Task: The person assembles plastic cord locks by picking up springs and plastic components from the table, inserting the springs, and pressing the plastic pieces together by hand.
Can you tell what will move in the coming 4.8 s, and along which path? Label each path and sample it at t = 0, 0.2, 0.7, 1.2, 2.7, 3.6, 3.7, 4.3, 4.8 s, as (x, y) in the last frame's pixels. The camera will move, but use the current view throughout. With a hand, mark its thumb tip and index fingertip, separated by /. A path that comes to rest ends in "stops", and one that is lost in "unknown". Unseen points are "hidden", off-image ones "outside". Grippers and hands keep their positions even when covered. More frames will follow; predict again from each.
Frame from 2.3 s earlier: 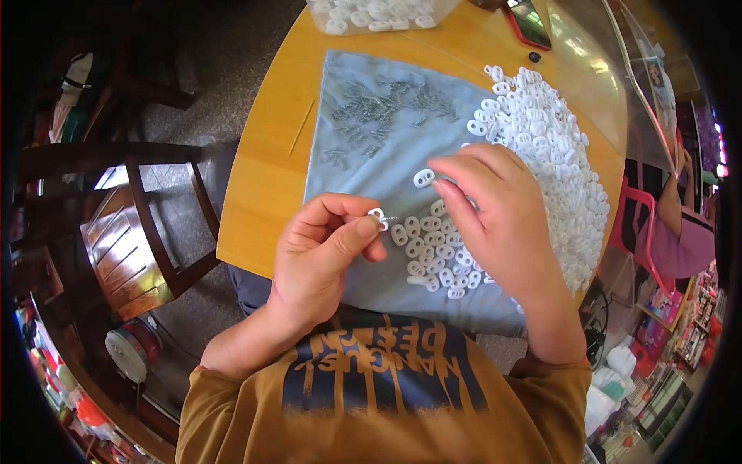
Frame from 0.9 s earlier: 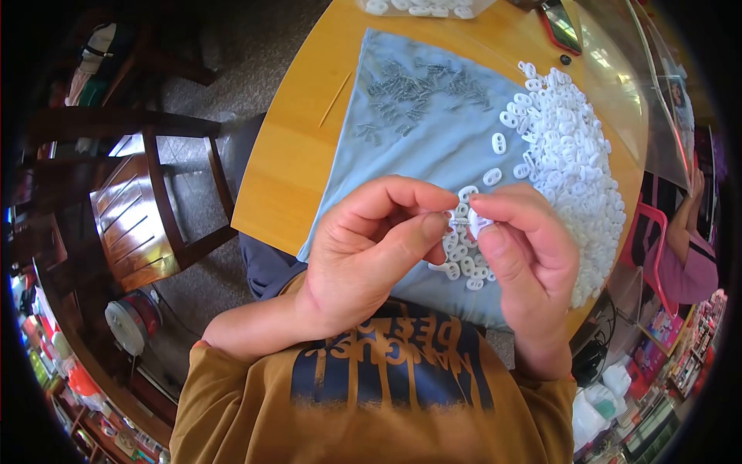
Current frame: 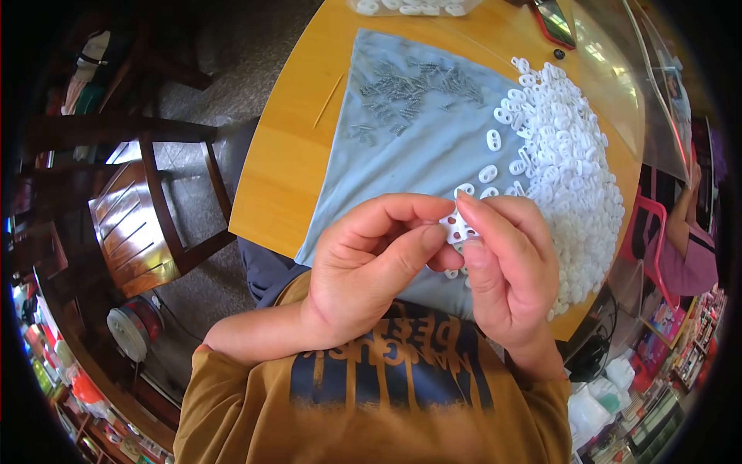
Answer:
white cord lock plunger with spring: (452, 229) (455, 233) (459, 245) (465, 257) (463, 270) hidden hidden hidden hidden
white oval cord lock housing: (466, 225) (469, 230) (469, 237) (474, 248) (470, 266) (442, 218) (443, 179) hidden hidden
left hand: (431, 240)/(444, 204) (432, 247)/(445, 203) (437, 263)/(456, 208) (436, 274)/(458, 221) (443, 286)/(452, 260) (421, 211)/(432, 201) (422, 163)/(432, 158) (456, 150)/(462, 135) (506, 203)/(529, 196)
right hand: (468, 242)/(466, 196) (459, 254)/(467, 196) (456, 270)/(464, 195) (456, 286)/(463, 201) (462, 289)/(455, 227) (446, 250)/(469, 184) (465, 256)/(492, 197) (401, 370)/(392, 353) (425, 371)/(417, 354)

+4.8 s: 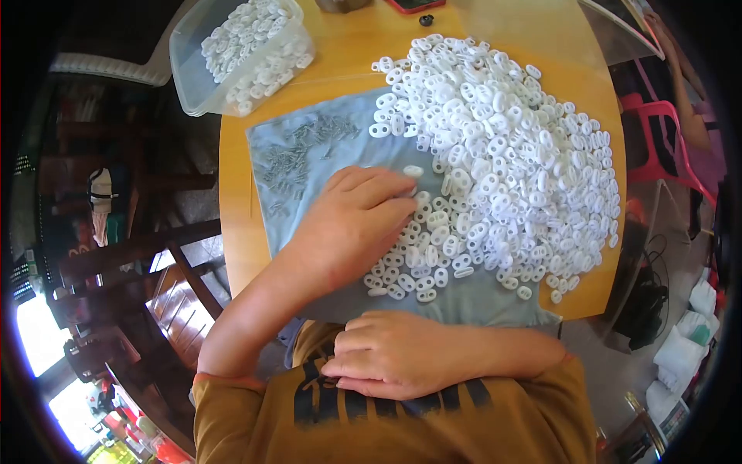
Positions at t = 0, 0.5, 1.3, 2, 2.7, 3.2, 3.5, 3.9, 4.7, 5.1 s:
white cord lock plunger: hidden hidden (289, 275) hidden hidden (261, 288) (268, 296) (280, 293) (279, 293) (271, 291)
left hand: (401, 215)/(416, 198) (419, 149)/(413, 143) (289, 279)/(281, 267) (289, 286)/(283, 279) (290, 284)/(284, 277) (258, 296)/(257, 273) (269, 308)/(262, 284) (280, 306)/(275, 285) (280, 302)/(272, 290) (272, 303)/(266, 283)
right hand: (344, 386)/(334, 372) (349, 368)/(340, 355) (321, 278)/(310, 264) (290, 201)/(283, 194) (281, 198)/(285, 196) (273, 291)/(264, 279) (292, 301)/(275, 285) (292, 296)/(277, 284) (290, 297)/(271, 294) (292, 298)/(268, 291)

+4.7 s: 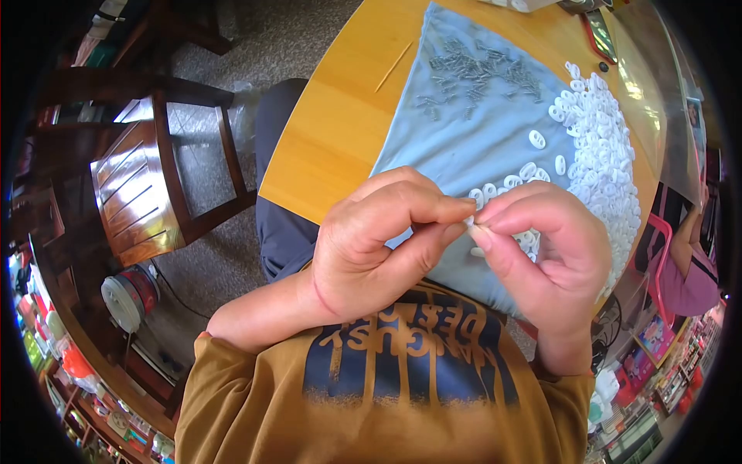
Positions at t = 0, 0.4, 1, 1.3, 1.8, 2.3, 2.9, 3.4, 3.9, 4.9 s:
white cord lock plunger: (470, 220) (464, 214) (466, 214) (471, 217) (477, 215) (406, 169) (406, 179) (457, 223) (483, 223) (472, 205)
small metal spring: (482, 223) (481, 222) (486, 222) (488, 223) (492, 223) (420, 170) (423, 181) (474, 229) (496, 230) (489, 210)
white oval cord lock housing: hidden hidden hidden hidden hidden (482, 199) (498, 210) (514, 221) (516, 223) (487, 202)
left hand: (449, 232)/(465, 212) (452, 231)/(457, 198) (444, 216)/(451, 202) (448, 228)/(458, 213) (466, 229)/(466, 198) (403, 184)/(398, 156) (403, 192)/(397, 164) (443, 234)/(445, 209) (474, 241)/(481, 207) (466, 210)/(466, 190)
right hand: (482, 232)/(495, 222) (486, 235)/(503, 218) (477, 223)/(495, 219) (486, 226)/(503, 222) (494, 230)/(510, 222) (502, 210)/(509, 193) (495, 221)/(495, 203) (512, 235)/(526, 216) (527, 241)/(526, 197) (505, 216)/(492, 185)

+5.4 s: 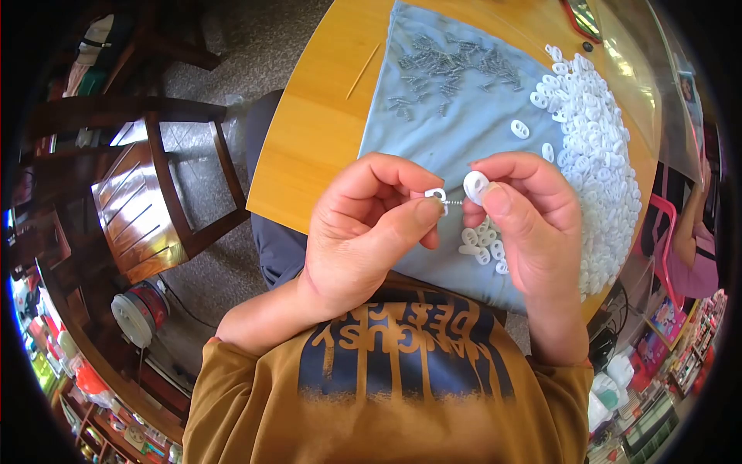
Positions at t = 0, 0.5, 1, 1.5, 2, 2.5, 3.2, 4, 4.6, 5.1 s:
white cord lock plunger: (436, 200) (436, 196) (448, 203) (463, 217) (477, 240) (482, 262) hidden hidden hidden hidden
white oval cord lock housing: (477, 188) (470, 192) (465, 196) (475, 207) (486, 229) (490, 254) (492, 218) hidden hidden hidden
left hand: (430, 210)/(430, 187) (432, 203)/(427, 185) (438, 217)/(442, 188) (445, 239)/(458, 181) (453, 261)/(469, 203) (462, 277)/(466, 240) (472, 221)/(484, 197) (518, 132)/(518, 113) unknown
right hand: (491, 197)/(477, 166) (478, 209)/(478, 167) (471, 210)/(473, 178) (466, 240)/(473, 183) (477, 256)/(479, 198) (492, 278)/(485, 225) (485, 239)/(501, 185) (589, 354)/(608, 347) (607, 440)/(621, 433) outside

